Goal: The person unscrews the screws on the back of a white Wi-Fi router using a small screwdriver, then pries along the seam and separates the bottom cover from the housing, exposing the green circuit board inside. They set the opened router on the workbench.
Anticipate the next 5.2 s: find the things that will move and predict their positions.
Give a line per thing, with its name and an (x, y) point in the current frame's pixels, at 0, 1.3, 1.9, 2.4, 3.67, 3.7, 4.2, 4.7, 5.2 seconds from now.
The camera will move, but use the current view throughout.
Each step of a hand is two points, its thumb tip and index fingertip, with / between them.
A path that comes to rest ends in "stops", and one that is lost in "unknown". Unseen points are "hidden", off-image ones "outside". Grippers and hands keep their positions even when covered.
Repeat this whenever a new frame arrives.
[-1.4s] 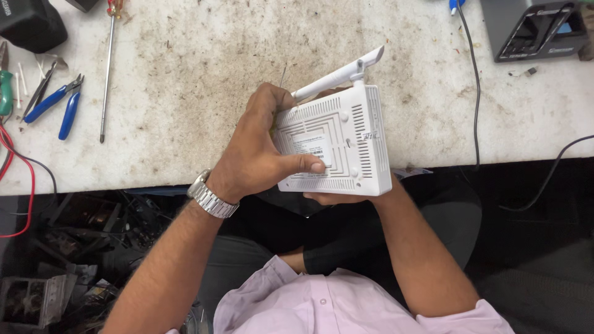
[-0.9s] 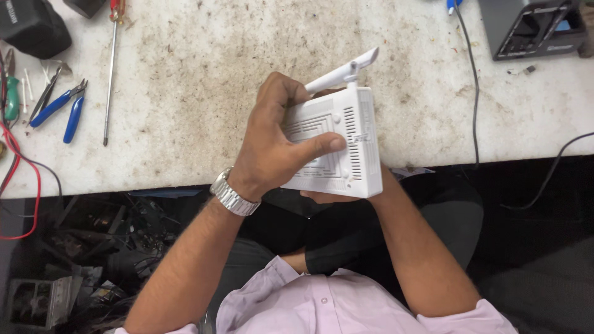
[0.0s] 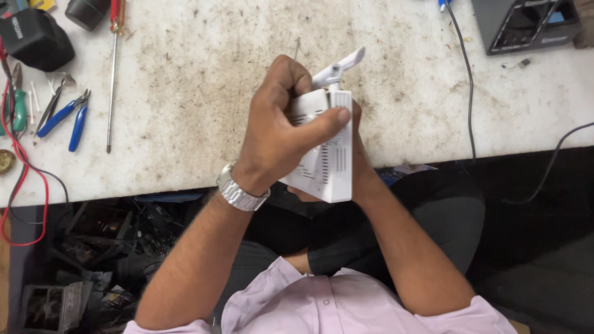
white Wi-Fi router housing with antennas: (327, 148) (334, 145) (322, 137) (351, 136) (317, 147) (316, 147) (298, 152) (325, 154) (317, 153)
white vented router bottom cover: (308, 150) (311, 154) (300, 138) (321, 140) (303, 127) (301, 126) (290, 128) (309, 139) (300, 144)
small yellow screwdriver: (296, 53) (304, 30) (287, 71) (335, 30) (276, 181) (275, 180) (268, 198) (262, 215) (256, 229)
left hand: (343, 113)/(309, 100) (353, 86)/(322, 85) (328, 85)/(311, 84) (363, 104)/(332, 86) (275, 205)/(268, 182) (274, 205)/(266, 181) (253, 187)/(253, 178) (289, 220)/(290, 210) (276, 224)/(286, 215)
right hand: (343, 108)/(305, 111) (293, 202)/(347, 75) (301, 196)/(325, 83) (324, 187)/(354, 87) (263, 171)/(337, 112) (262, 171)/(335, 114) (236, 167)/(308, 114) (273, 212)/(350, 155) (275, 216)/(335, 172)

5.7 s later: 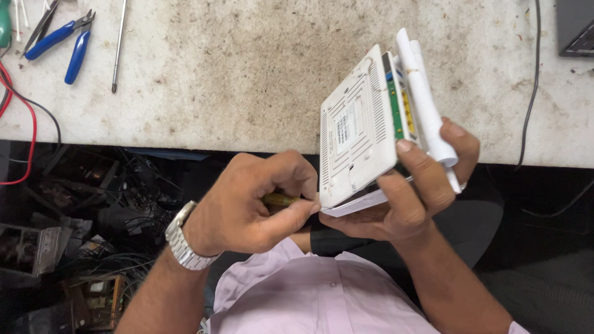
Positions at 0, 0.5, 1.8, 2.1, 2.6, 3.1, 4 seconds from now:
white Wi-Fi router housing with antennas: (373, 137) (405, 129) (384, 85) (382, 86) (381, 86) (380, 86) (382, 77)
white vented router bottom cover: (353, 130) (391, 119) (382, 86) (381, 88) (379, 88) (379, 87) (380, 80)
small yellow screwdriver: (282, 201) (368, 242) hidden hidden hidden hidden hidden
left hand: (311, 204)/(304, 199) (381, 276)/(368, 255) (408, 135)/(444, 110) (405, 136)/(441, 115) (402, 147)/(464, 108) (404, 145)/(459, 125) (417, 125)/(427, 98)
right hand: (315, 215)/(385, 177) (355, 195)/(452, 140) (389, 150)/(462, 76) (384, 153)/(466, 68) (384, 155)/(462, 71) (383, 154)/(459, 73) (389, 144)/(455, 70)

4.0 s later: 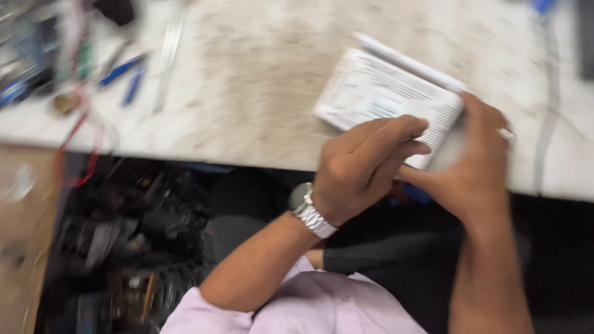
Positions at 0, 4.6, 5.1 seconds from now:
left hand: (410, 149)/(414, 123) outside outside

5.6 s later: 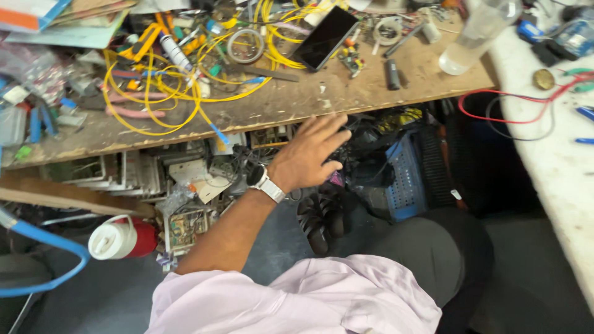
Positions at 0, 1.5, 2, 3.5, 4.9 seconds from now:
left hand: (337, 169)/(346, 134) outside outside outside outside
right hand: (512, 314)/(587, 306) outside outside outside outside

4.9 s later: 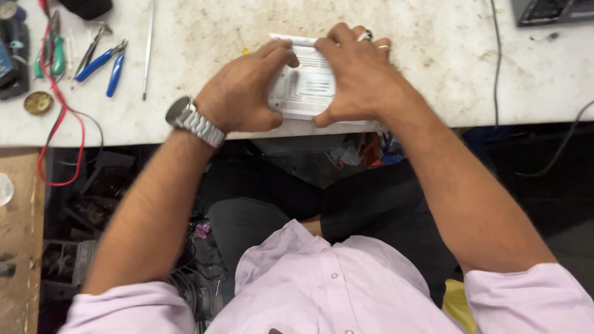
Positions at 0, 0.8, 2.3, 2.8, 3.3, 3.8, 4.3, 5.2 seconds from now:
white Wi-Fi router housing with antennas: (317, 83) (333, 69) (328, 59) (326, 65) (336, 81) (317, 76) (310, 77) (311, 64)
white vented router bottom cover: (317, 83) (332, 55) (330, 47) (326, 59) (339, 70) (316, 75) (311, 77) (314, 63)
small yellow screwdriver: (246, 51) (245, 42) (345, 63) (347, 76) (348, 89) hidden hidden hidden
left hand: (275, 112)/(289, 63) (244, 42)/(240, 35) (331, 101)/(336, 65) (334, 89)/(324, 92) (330, 94)/(333, 87) (322, 118)/(320, 108) (313, 125)/(309, 113) (270, 123)/(267, 106)
right hand: (324, 135)/(320, 48) (366, 95)/(379, 25) (361, 93)/(380, 48) (350, 107)/(370, 53) (361, 115)/(376, 57) (339, 124)/(361, 55) (330, 129)/(318, 40) (314, 113)/(318, 41)

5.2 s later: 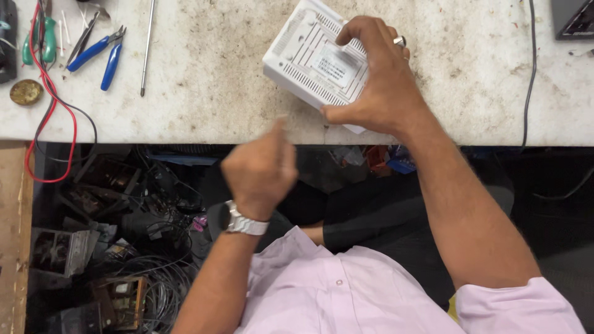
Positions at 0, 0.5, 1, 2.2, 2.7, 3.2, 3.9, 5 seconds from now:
white Wi-Fi router housing with antennas: (327, 67) (324, 72) (319, 78) (355, 118) (364, 180) (389, 201) (386, 193) (363, 156)
white vented router bottom cover: (330, 65) (326, 76) (318, 83) (414, 135) (483, 219) (510, 210) (512, 207) (399, 241)
left hand: (278, 128)/(277, 110) (293, 50)/(271, 58) (274, 69)/(268, 89) (381, 204)/(326, 58) (404, 247)/(334, 94) (421, 242)/(365, 123) (421, 233)/(364, 120) (368, 251)/(343, 91)
right hand: (326, 119)/(336, 42) (334, 122)/(337, 43) (334, 124)/(327, 50) (383, 210)/(400, 55) (438, 217)/(481, 119) (514, 195)/(516, 129) (514, 198)/(516, 134) (377, 225)/(401, 219)

